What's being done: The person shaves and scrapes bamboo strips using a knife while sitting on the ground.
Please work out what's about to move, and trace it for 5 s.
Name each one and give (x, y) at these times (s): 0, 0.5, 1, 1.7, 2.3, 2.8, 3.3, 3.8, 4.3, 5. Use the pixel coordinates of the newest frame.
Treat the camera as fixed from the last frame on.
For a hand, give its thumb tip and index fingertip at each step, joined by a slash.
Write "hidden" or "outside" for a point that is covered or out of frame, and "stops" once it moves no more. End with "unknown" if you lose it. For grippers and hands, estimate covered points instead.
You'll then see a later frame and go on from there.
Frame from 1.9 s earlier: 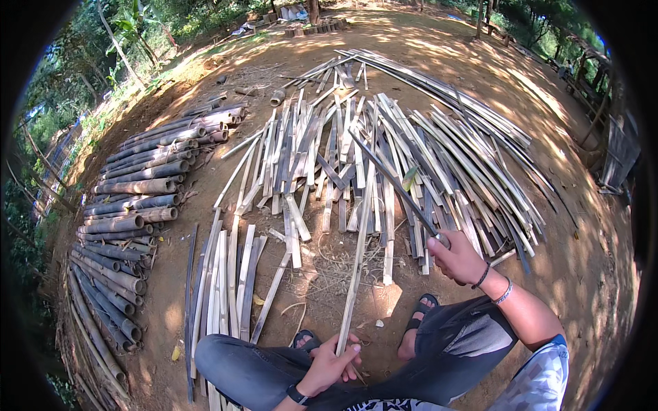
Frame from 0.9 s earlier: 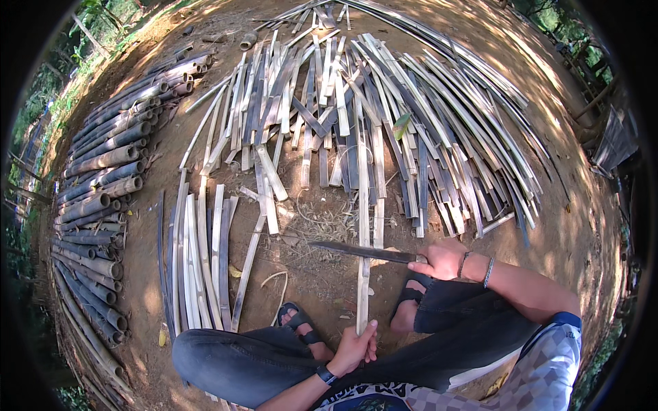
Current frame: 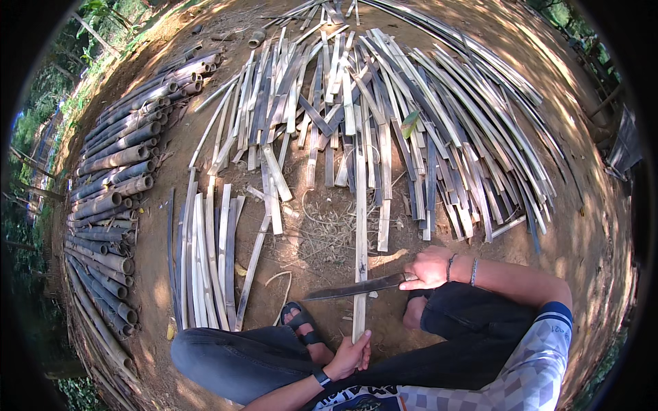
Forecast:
long dark knife: (365, 287) (372, 253) (366, 271) (366, 262) (357, 292) (363, 275) (362, 257) (363, 276) (371, 236) (370, 235)
right hand: (404, 284)/(418, 269) (405, 267)/(421, 258) (404, 271)/(418, 261) (402, 264)/(417, 256) (395, 285)/(410, 271) (396, 278)/(412, 265) (397, 270)/(414, 261) (401, 270)/(417, 258) (405, 241)/(422, 235) (403, 237)/(422, 232)

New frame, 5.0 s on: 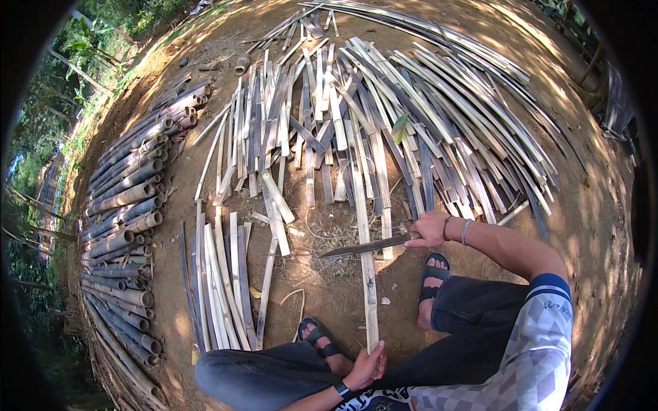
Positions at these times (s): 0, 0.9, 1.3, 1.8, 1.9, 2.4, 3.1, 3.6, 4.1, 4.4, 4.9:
pale bamboo strip: (366, 254) (365, 243) (365, 244) (365, 247) (368, 247) (363, 251) (353, 247) (335, 212) (409, 244) stops
long dark knife: (374, 245) (375, 200) (375, 202) (374, 207) (384, 183) (374, 206) (467, 162) (464, 180) (454, 187) (404, 255) (393, 281)
left hand: (381, 342)/(381, 357) (379, 343)/(380, 357) (379, 343)/(379, 358) (380, 343)/(378, 357) (381, 344)/(377, 356) (377, 344)/(375, 351) (364, 325)/(370, 315) (329, 354)/(352, 327) (358, 331)/(384, 323) (367, 332)/(386, 327) (382, 339)/(381, 343)
right hand: (406, 242)/(425, 235) (400, 211)/(421, 207) (399, 208)/(420, 204) (400, 206)/(421, 202) (401, 198)/(422, 197) (403, 212)/(427, 207) (491, 221)/(494, 253) (487, 236)/(483, 261) (479, 247)/(478, 267) (443, 292)/(460, 289) (423, 313)/(442, 310)

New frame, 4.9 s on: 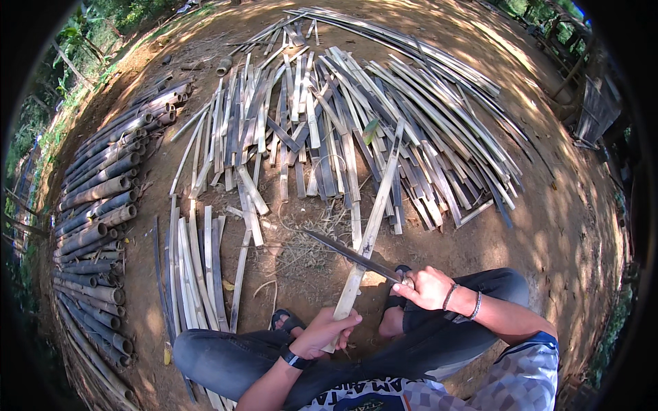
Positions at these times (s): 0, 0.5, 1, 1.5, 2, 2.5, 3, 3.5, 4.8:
pale bamboo strip: (373, 226) (366, 227) (366, 228) (366, 229) (358, 226) (357, 224) (367, 215) (384, 212) (363, 175)
long dark knife: (364, 262) (351, 271) (342, 295) (352, 260) (357, 251) (358, 228) (410, 167) (421, 162) (402, 125)
left hand: (357, 317)/(356, 322) (352, 311)/(351, 315) (354, 311)/(350, 316) (361, 316)/(351, 321) (360, 314)/(344, 317) (357, 312)/(350, 317) (369, 333)/(361, 328) (371, 340)/(366, 332) (366, 315)/(348, 312)
right hand: (395, 290)/(412, 290) (388, 292)/(402, 287) (383, 301)/(400, 293) (388, 285)/(406, 282) (388, 269)/(405, 283) (380, 264)/(400, 277) (394, 209)/(406, 225) (402, 204)/(411, 221) (366, 184)/(381, 190)

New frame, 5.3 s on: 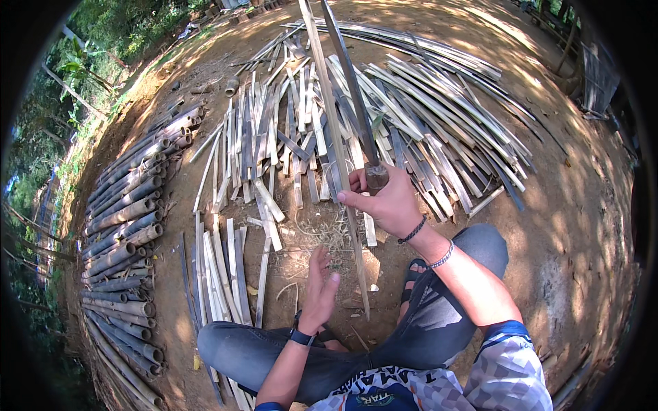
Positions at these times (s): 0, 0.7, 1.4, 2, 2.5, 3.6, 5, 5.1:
pale bamboo strip: (338, 154) (229, 197) (189, 277) (185, 289) (195, 292) (202, 290) (214, 292) (213, 292)
long dark knife: (358, 103) (276, 183) (370, 146) (346, 231) (293, 280) (253, 282) (291, 269) (291, 269)
left hand: (336, 272)/(320, 245) (193, 210)/(245, 189) (98, 274)/(118, 279) (84, 311)/(95, 275) (89, 313)/(101, 293) (88, 324)/(103, 306) (90, 334)/(108, 319) (90, 334)/(108, 320)
right hand: (343, 197)/(356, 186) (303, 250)/(318, 225) (356, 208)/(371, 214) (348, 271)/(363, 279) (317, 302)/(324, 315) (290, 312)/(301, 331) (306, 292)/(311, 313) (306, 295)/(312, 315)

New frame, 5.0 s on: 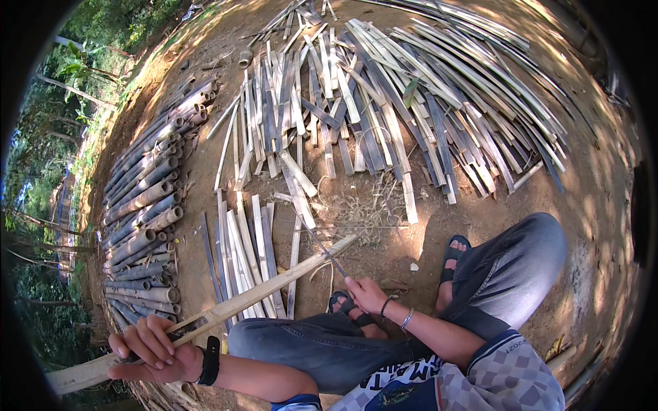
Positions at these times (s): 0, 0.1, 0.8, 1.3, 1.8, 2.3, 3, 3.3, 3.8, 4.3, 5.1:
long dark knife: (327, 253) (326, 253) (333, 248) (328, 251) (335, 248) (338, 246) (314, 259) (318, 256) (319, 255) (331, 250) (328, 256)
right hand: (345, 279)/(350, 300) (344, 281)/(350, 302) (350, 273)/(359, 294) (350, 275)/(359, 294) (352, 272)/(363, 292) (356, 267)/(364, 288) (339, 285)/(351, 303) (340, 291)/(345, 307) (339, 288)/(344, 303) (342, 282)/(347, 300) (348, 277)/(352, 295)

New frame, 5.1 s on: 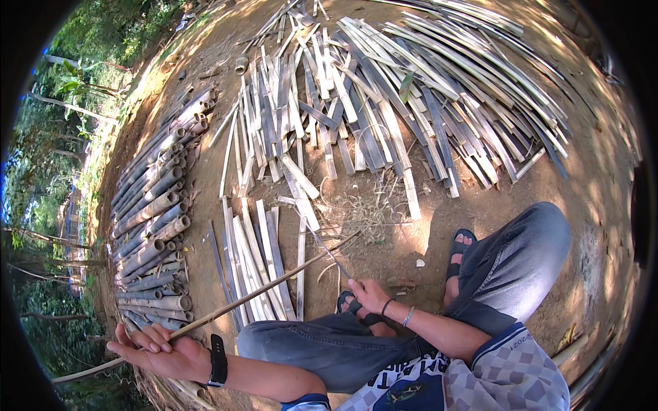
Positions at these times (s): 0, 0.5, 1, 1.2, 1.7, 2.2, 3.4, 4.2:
pale bamboo strip: (250, 296) (251, 298) (258, 307) (262, 308) stops
long dark knife: (333, 257) (327, 254) (284, 287) (262, 314) (269, 304) (294, 279) (322, 260) (337, 256)
left hand: (113, 346)/(117, 319) (123, 369)/(131, 353) (149, 407)/(162, 397) outside/(171, 406) outside outside outside/(175, 409) outside/(174, 407)
right hand: (353, 276)/(359, 294) (350, 277)/(356, 298) (328, 322)/(340, 333) (319, 345)/(328, 347) (322, 336)/(333, 340) (336, 308)/(342, 318) (344, 291)/(356, 312) (351, 280)/(360, 302)

